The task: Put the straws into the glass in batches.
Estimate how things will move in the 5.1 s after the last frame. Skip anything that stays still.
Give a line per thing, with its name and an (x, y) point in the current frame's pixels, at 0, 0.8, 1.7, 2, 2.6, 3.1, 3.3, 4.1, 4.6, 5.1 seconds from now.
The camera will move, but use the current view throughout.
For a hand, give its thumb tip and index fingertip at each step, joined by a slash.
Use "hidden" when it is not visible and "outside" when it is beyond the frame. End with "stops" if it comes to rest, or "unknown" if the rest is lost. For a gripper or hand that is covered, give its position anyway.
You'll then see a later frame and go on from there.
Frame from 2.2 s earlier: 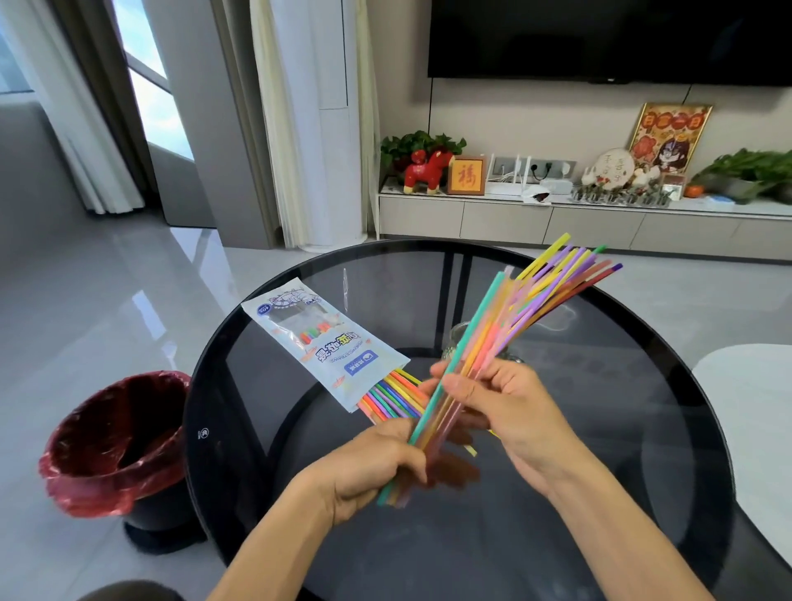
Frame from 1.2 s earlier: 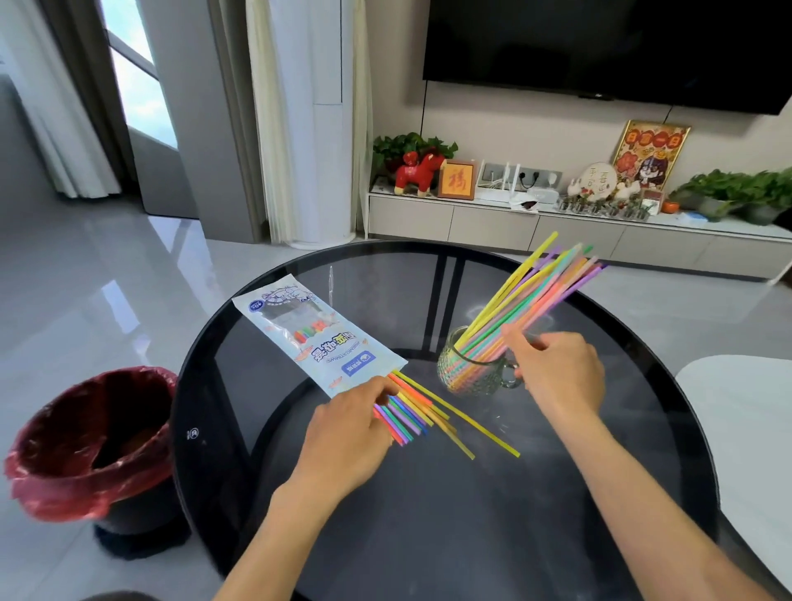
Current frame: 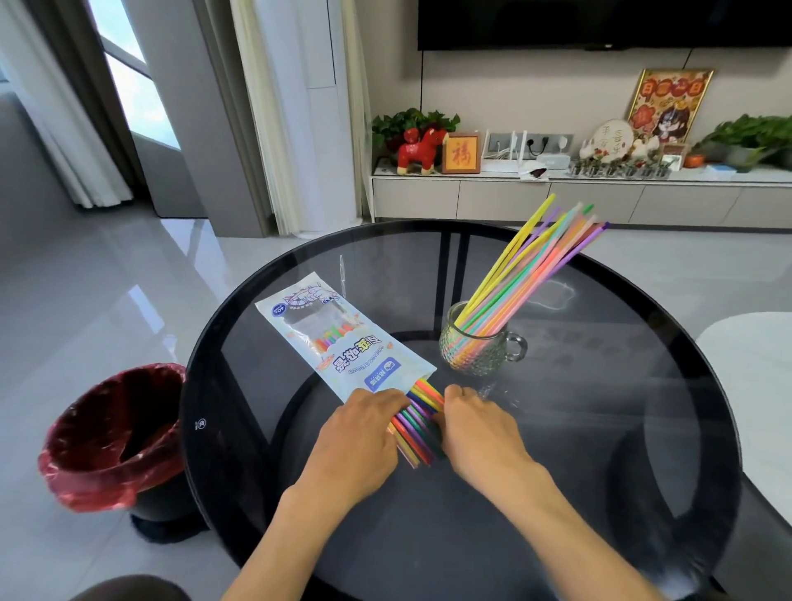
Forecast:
light blue plastic straw wrapper: (344, 340) (334, 335) (318, 329) (318, 328) (300, 324) stops
bunch of yellow and orange straws: (427, 395) (444, 385) (542, 317) (518, 346) (422, 420) (371, 259) (429, 377) (426, 410) (588, 258) (499, 281)
left hand: (387, 425)/(410, 394) (384, 415)/(398, 373) (381, 407)/(382, 366) (380, 407)/(386, 358) (380, 420)/(408, 371) (394, 315)/(426, 314) (424, 415)/(456, 423) (438, 510)/(480, 508) (376, 367)/(391, 352) (378, 372)/(396, 353)
right hand: (449, 419)/(451, 397) (457, 393)/(481, 415) (544, 333)/(542, 365) (510, 357)/(511, 385) (435, 421)/(457, 456) (531, 317)/(505, 349) (496, 335)/(481, 358) (426, 391)/(410, 371) (577, 249)/(570, 243) (508, 268)/(500, 278)

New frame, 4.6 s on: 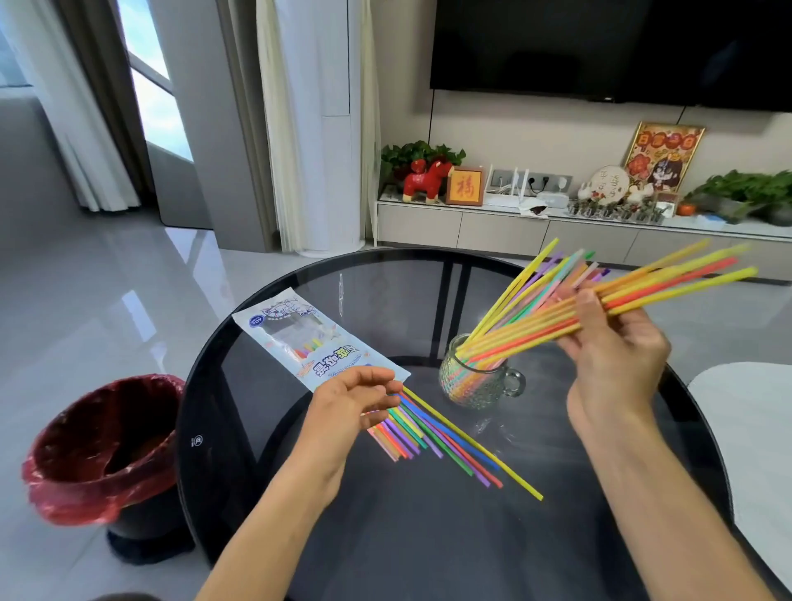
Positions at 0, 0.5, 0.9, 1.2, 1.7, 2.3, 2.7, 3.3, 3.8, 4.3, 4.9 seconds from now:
light blue plastic straw wrapper: (316, 348) (316, 348) (316, 348) (316, 348) (343, 357) (346, 354) (344, 353) (338, 352) stops
bunch of yellow and orange straws: (594, 310) (501, 320) (503, 327) (548, 327) stops
bunch of blue, green, red and yellow straws: hidden hidden hidden (452, 436) (431, 420) (431, 425) (426, 424) (489, 418) (441, 420) (428, 350) (467, 386)
left hand: (380, 395)/(395, 381) (381, 400)/(401, 382) (397, 406)/(415, 398) (400, 422)/(398, 382) (402, 442)/(392, 397) (406, 443)/(398, 402) (406, 442)/(400, 401) (405, 438)/(397, 397) (424, 434)/(443, 387) (398, 394)/(412, 402) (452, 447)/(464, 469)
right hand: (580, 295)/(573, 289) (512, 306)/(504, 314) (505, 309)/(507, 348) (468, 426)/(490, 446) (465, 457)/(462, 429) (445, 459)/(462, 442) (446, 455)/(453, 435) (516, 442)/(528, 461) (466, 429)/(455, 418) (482, 386)/(473, 356) (456, 391)/(440, 372)

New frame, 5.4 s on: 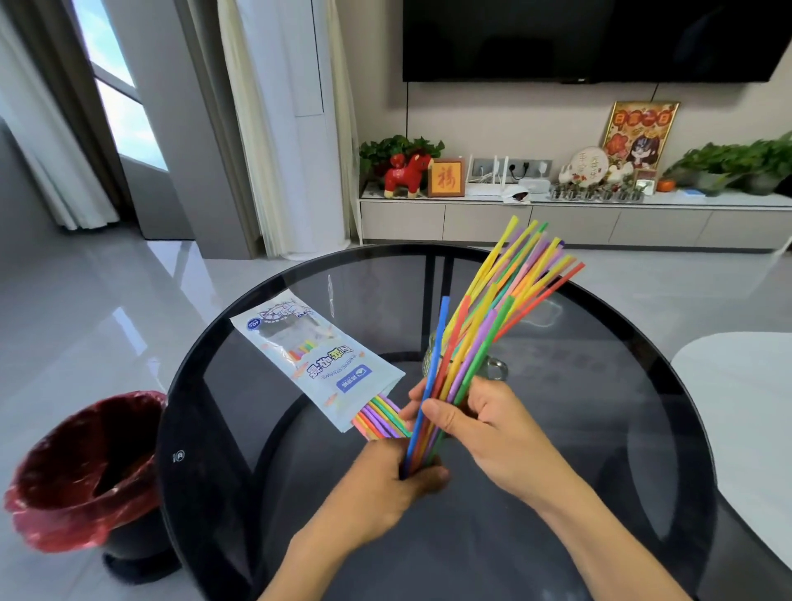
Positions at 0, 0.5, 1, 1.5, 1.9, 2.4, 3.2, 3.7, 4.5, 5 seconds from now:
light blue plastic straw wrapper: (317, 357) (317, 357) (317, 357) (317, 357) (344, 362) (347, 364) (309, 356) (312, 350) stops
bunch of blue, green, red and yellow straws: (445, 384) (519, 282) (477, 306) (491, 299) stops
bunch of purple, green and yellow straws: hidden hidden hidden (390, 414) (406, 425) (406, 433) (495, 403) (423, 442) (419, 406) (510, 320)
left hand: (448, 467)/(436, 474) (398, 415)/(397, 395) (375, 409)/(375, 394) (390, 443)/(374, 396) (386, 445)/(395, 408) (390, 455)/(399, 408) (367, 436)/(364, 395) (400, 442)/(416, 387) (424, 495)/(447, 502) (403, 432)/(407, 402)
right hand: (426, 399)/(410, 397) (519, 274)/(510, 271) (476, 300)/(486, 350) (401, 409)/(411, 393) (403, 435)/(422, 414) (421, 442)/(433, 415) (520, 435)/(526, 455) (414, 461)/(412, 494) (401, 437)/(384, 430) (480, 323)/(478, 325)

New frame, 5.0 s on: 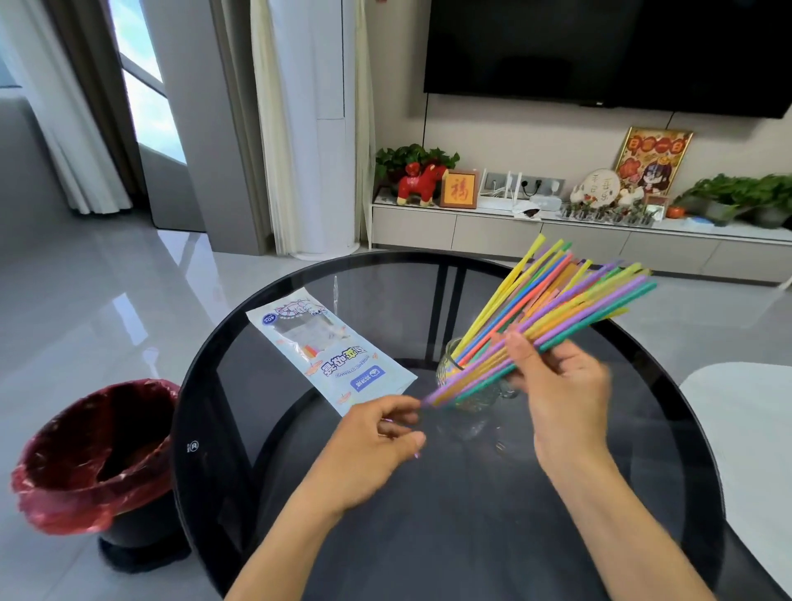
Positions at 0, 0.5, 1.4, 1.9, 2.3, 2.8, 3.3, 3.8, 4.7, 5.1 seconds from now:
light blue plastic straw wrapper: (329, 351) (329, 351) (329, 351) (329, 351) (329, 351) (341, 379) (337, 384) (331, 357) (310, 352) (310, 352)
bunch of purple, green and yellow straws: (538, 335) (509, 317) hidden hidden hidden hidden hidden hidden hidden hidden
bunch of pink, orange and purple straws: (400, 440) (400, 440) (400, 440) (400, 440) (400, 440) (400, 440) (367, 409) (423, 423) (454, 461) (441, 390)
large bundle of multicolored straws: hidden hidden (513, 308) (529, 307) (519, 315) stops
left hand: (421, 438)/(426, 408) (407, 414)/(413, 390) (507, 349)/(493, 304) (515, 387)/(490, 333) (403, 432)/(387, 371) (377, 467)/(380, 401) (384, 460)/(385, 433) (360, 424)/(340, 399) (414, 428)/(439, 425) (428, 420)/(457, 425)
right hand: (507, 336)/(505, 338) (498, 310)/(504, 334) (490, 299)/(512, 277) (479, 332)/(492, 319) (470, 399)/(491, 376) (406, 457)/(428, 428) (421, 506)/(421, 476) (459, 468)/(453, 461) (441, 438)/(448, 482) (468, 403)/(452, 376)

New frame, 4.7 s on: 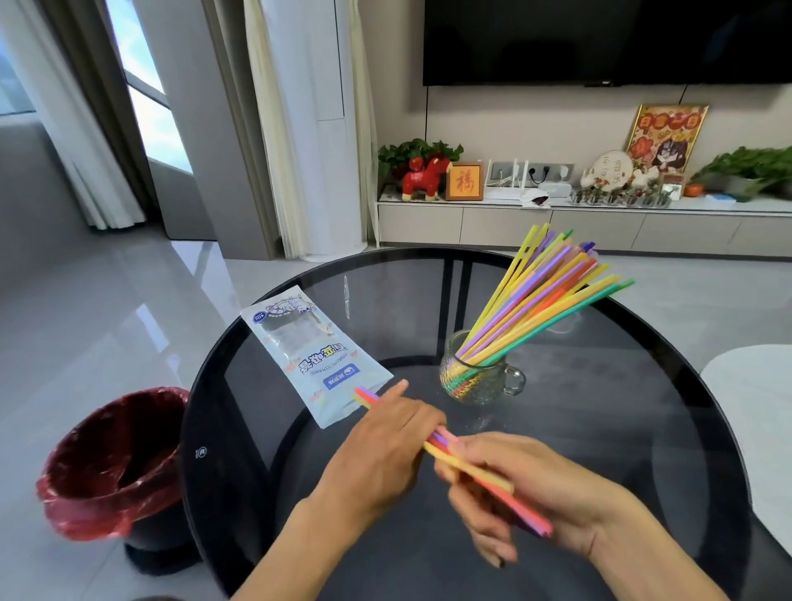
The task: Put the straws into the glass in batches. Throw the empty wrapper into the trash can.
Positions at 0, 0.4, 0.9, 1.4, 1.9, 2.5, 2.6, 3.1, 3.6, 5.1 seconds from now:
light blue plastic straw wrapper: (316, 353) (316, 353) (316, 353) (316, 353) (316, 353) (316, 353) (316, 353) (316, 353) (316, 353) (36, 365)
bunch of pink, orange and purple straws: (455, 461) (440, 388) (439, 404) (519, 282) (544, 278) (537, 323) hidden hidden hidden hidden
large bundle of multicolored straws: (522, 310) (522, 310) (522, 310) (522, 310) (522, 310) (522, 310) (522, 310) (526, 308) (507, 323) (507, 323)
left hand: (416, 427)/(441, 424) (428, 419)/(458, 423) (447, 477)/(463, 493) (413, 418)/(440, 409) (415, 399)/(430, 399) (489, 371)/(460, 314) (519, 368)/(472, 294) (519, 378)/(487, 324) (474, 422)/(439, 331) outside/(7, 405)
right hand: (440, 438)/(447, 483) (468, 401)/(450, 373) (424, 435)/(406, 425) (512, 274)/(500, 271) (539, 269)/(528, 265) (535, 312)/(551, 363) (521, 323)/(537, 332) (494, 305)/(520, 289) (485, 368)/(530, 345) (346, 449)/(351, 425)

